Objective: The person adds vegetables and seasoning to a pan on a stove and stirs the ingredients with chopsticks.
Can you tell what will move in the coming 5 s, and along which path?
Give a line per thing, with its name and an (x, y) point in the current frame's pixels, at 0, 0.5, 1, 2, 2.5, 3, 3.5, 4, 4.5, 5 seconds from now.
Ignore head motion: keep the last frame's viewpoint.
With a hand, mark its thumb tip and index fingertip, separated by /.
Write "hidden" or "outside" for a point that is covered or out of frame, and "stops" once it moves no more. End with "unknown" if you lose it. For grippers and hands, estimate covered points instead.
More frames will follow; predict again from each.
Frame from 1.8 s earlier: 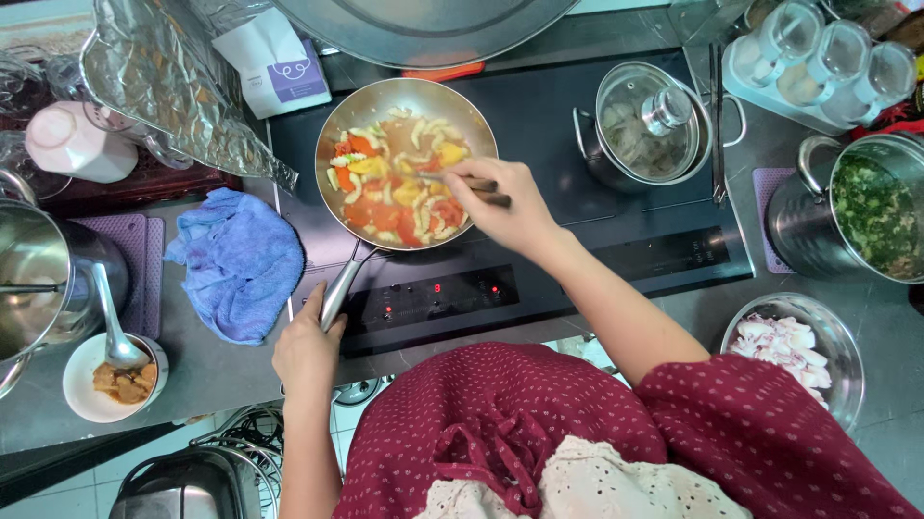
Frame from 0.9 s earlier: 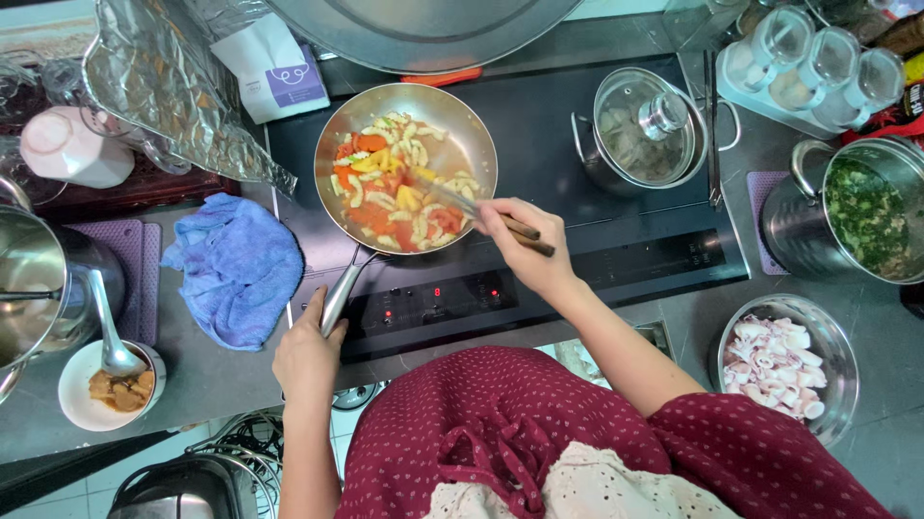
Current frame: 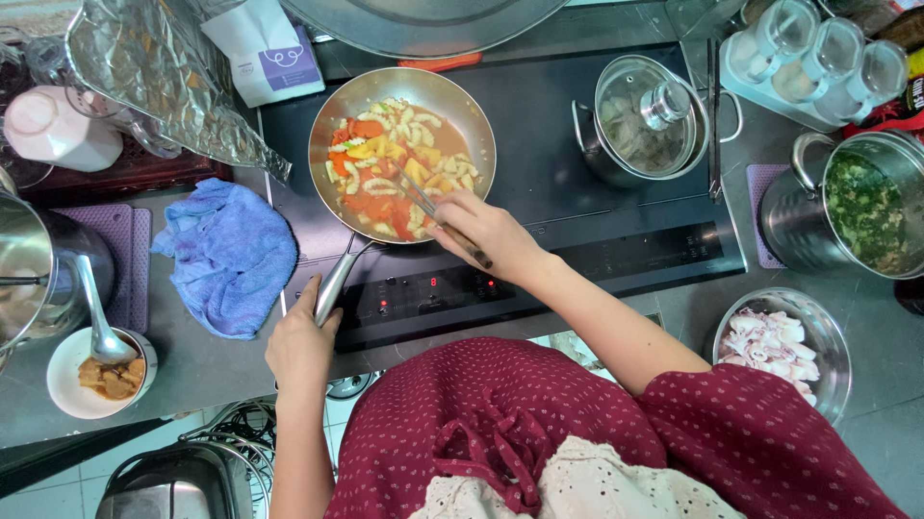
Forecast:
long metal chopsticks with wooden handles: (442, 219) (473, 189) (484, 188) (443, 152) (514, 163) (498, 199) (482, 211) (461, 233) (471, 216) (506, 199)
right hand: (434, 232)/(438, 220) (494, 180)/(502, 190) (506, 178)/(510, 189) (444, 145)/(446, 154) (513, 149)/(516, 155) (490, 215)/(489, 209) (485, 196)/(482, 200) (465, 231)/(468, 228) (478, 205)/(479, 217) (522, 182)/(522, 192)

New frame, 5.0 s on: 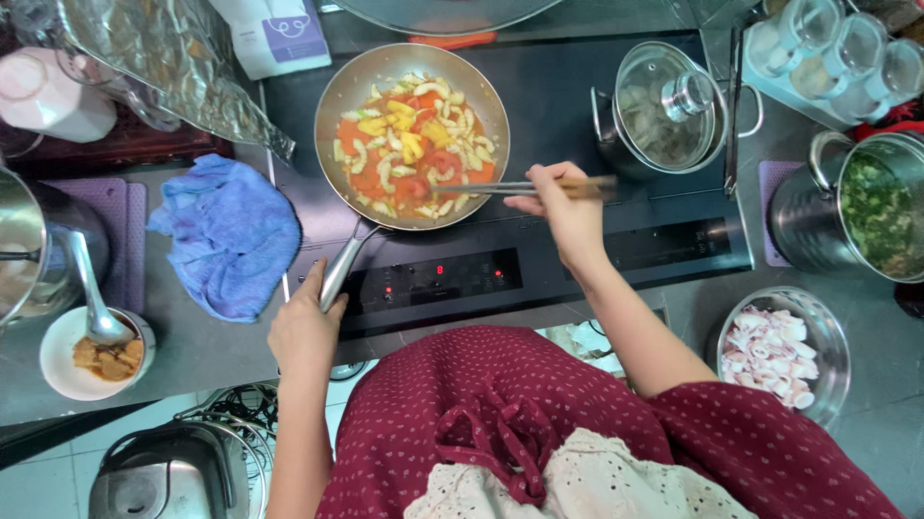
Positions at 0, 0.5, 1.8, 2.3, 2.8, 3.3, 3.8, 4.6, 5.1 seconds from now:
long metal chopsticks with wooden handles: (520, 187) (484, 209) (516, 197) (477, 211) (524, 171) (584, 258) (841, 406) outside outside
sliced white onion: hidden hidden hidden hidden hidden hidden outside outside (921, 276)
left hand: (343, 299)/(321, 260) (346, 301)/(323, 260) (342, 298)/(319, 259) (343, 297)/(321, 258) (361, 298)/(333, 258) (471, 306)/(464, 261) (690, 429)/(697, 407) outside (723, 278)/(718, 265)
right hand: (538, 172)/(537, 182) (487, 207)/(485, 209) (541, 182)/(537, 193) (479, 212)/(477, 205) (547, 169)/(535, 165) (643, 287)/(622, 273) (903, 515)/(870, 474) outside outside

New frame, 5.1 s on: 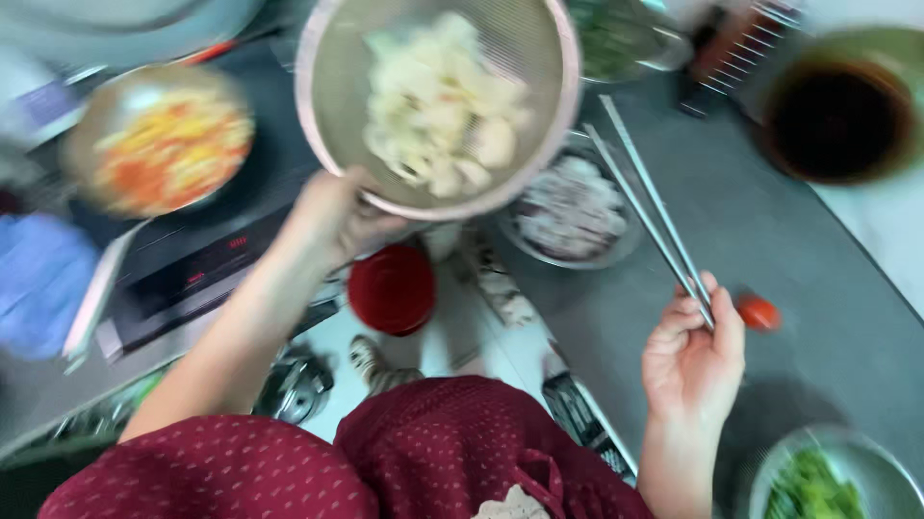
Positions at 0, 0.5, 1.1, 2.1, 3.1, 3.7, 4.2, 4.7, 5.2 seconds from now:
long metal chopsticks with wooden handles: (664, 231) (409, 147) (410, 121) (364, 130) (376, 234) outside outside hidden outside
steel mesh colander: (437, 89) (75, 86) (33, 130) outside (45, 96) (570, 290) outside outside outside
sliced white onion: (440, 104) (78, 86) (173, 210) (164, 179) stops
left hand: (371, 178)/(387, 170) (72, 172)/outside (24, 206)/outside outside (89, 213)/(74, 191) (430, 323)/(447, 291) outside outside outside
right hand: (731, 297)/(716, 284) (489, 189)/(470, 183) (479, 176)/(461, 168) (455, 116)/(432, 128) (302, 227)/(303, 204) outside/(700, 499) unknown

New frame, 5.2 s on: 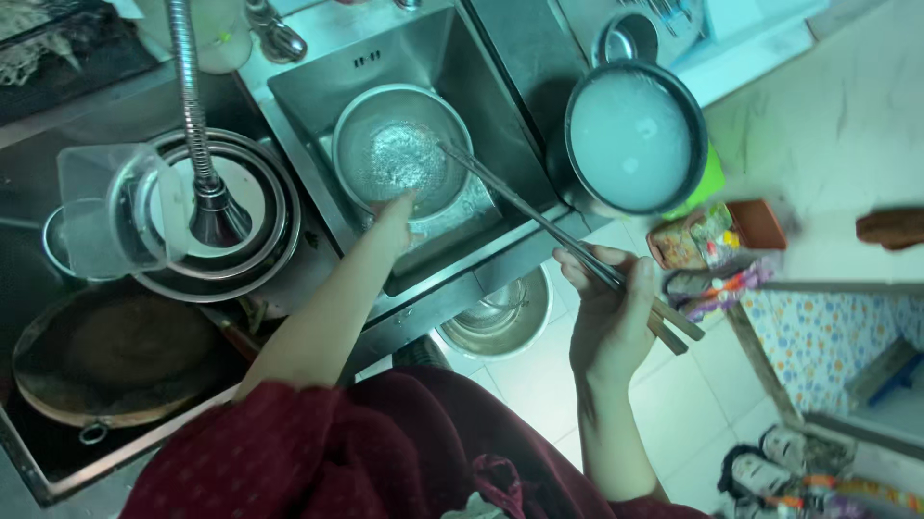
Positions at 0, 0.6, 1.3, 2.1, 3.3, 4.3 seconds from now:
long metal chopsticks with wooden handles: (570, 247) (171, 475) outside outside hidden hidden
steel mesh colander: (401, 151) (316, 295) hidden hidden hidden hidden
left hand: (416, 193)/(394, 203) outside outside outside outside outside
right hand: (652, 267)/(604, 257) (231, 392)/(208, 427) outside outside unknown

